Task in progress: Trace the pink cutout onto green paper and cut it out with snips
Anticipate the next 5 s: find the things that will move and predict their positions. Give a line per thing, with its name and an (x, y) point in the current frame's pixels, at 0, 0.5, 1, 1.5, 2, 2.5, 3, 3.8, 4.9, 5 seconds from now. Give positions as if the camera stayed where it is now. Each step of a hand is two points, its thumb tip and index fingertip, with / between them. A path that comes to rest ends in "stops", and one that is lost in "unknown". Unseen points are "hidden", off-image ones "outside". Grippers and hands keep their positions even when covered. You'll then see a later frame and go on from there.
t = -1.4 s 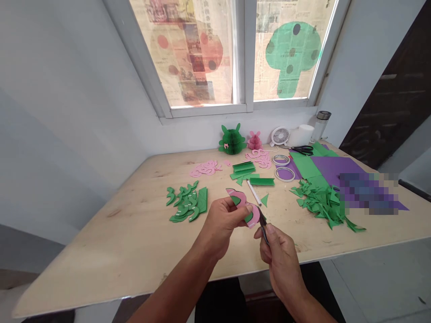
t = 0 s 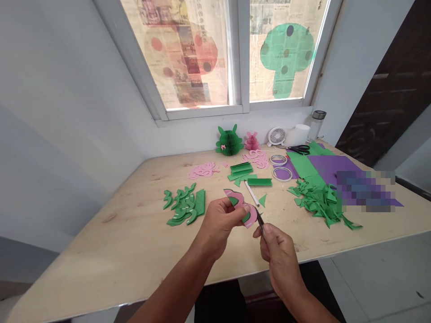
pink cutout stacked on green paper: (242, 205) (242, 206) (244, 208) (244, 208) (244, 208) (245, 210) (245, 209) (244, 210) (251, 229) (252, 228)
thread snips with blue handles: (262, 228) (263, 229) (262, 230) (261, 230) (261, 231) (263, 232) (262, 231) (263, 230) (272, 228) (273, 229)
left hand: (254, 207)/(248, 212) (255, 208)/(247, 215) (253, 214)/(247, 220) (254, 214)/(247, 219) (253, 216)/(247, 219) (254, 217)/(245, 219) (254, 216)/(244, 219) (253, 217)/(244, 221) (265, 233)/(256, 237) (265, 233)/(259, 237)
right hand: (265, 224)/(255, 239) (265, 225)/(257, 240) (264, 227)/(255, 243) (264, 227)/(255, 242) (264, 227)/(255, 244) (264, 227)/(257, 244) (265, 227)/(255, 243) (266, 227)/(256, 241) (258, 234)/(259, 241) (259, 235)/(260, 242)

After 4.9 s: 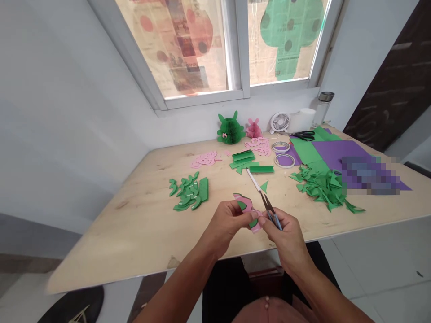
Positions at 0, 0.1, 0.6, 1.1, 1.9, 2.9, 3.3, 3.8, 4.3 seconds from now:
pink cutout stacked on green paper: (250, 212) (251, 211) (249, 214) (248, 229) (244, 231) (239, 206) stops
thread snips with blue handles: (271, 212) (273, 212) (272, 214) (268, 221) (258, 221) (261, 220) (263, 216) stops
left hand: (263, 215)/(255, 219) (263, 215)/(258, 219) (251, 213)/(250, 214) (246, 218)/(244, 215) (243, 229)/(244, 235) (240, 201)/(239, 205) stops
right hand: (258, 217)/(259, 224) (259, 218)/(260, 224) (258, 220)/(263, 229) (256, 229)/(264, 239) (248, 231)/(256, 237) (261, 216)/(254, 228) (263, 213)/(257, 227) stops

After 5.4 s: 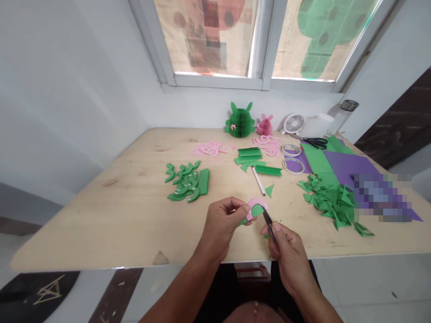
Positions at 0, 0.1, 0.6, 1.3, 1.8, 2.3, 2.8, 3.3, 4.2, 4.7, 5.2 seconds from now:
thread snips with blue handles: (271, 228) (271, 228) (272, 227) (273, 227) (268, 231) (262, 230) stops
right hand: (273, 223)/(262, 235) (273, 222)/(262, 235) (273, 224)/(263, 236) (273, 224)/(266, 238) (271, 228)/(260, 240) (265, 228)/(254, 239) stops

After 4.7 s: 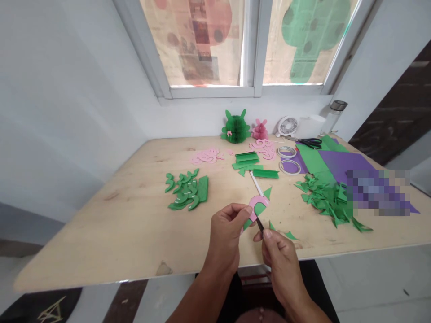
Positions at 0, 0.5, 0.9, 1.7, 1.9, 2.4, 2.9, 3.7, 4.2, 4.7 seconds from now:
pink cutout stacked on green paper: (253, 214) (254, 215) (254, 213) (253, 212) (254, 212) (247, 214) (246, 218) (255, 228) (251, 239) (252, 243)
thread snips with blue handles: (263, 231) (263, 232) (261, 231) (261, 230) (261, 230) (275, 233) (270, 230) (279, 220) (276, 223) (272, 222)
left hand: (254, 208)/(252, 213) (254, 204)/(253, 210) (254, 209)/(252, 216) (253, 209)/(252, 214) (252, 209)/(250, 215) (247, 209)/(244, 216) (247, 214)/(244, 221) (256, 223)/(254, 228) (254, 228)/(254, 224) (258, 228)/(253, 236)
right hand: (264, 231)/(256, 243) (265, 231)/(255, 243) (263, 230)/(254, 244) (263, 229)/(252, 245) (264, 231)/(251, 244) (278, 236)/(269, 251) (271, 230)/(268, 247) (268, 221)/(273, 235) (262, 225)/(266, 237) (257, 226)/(263, 239)

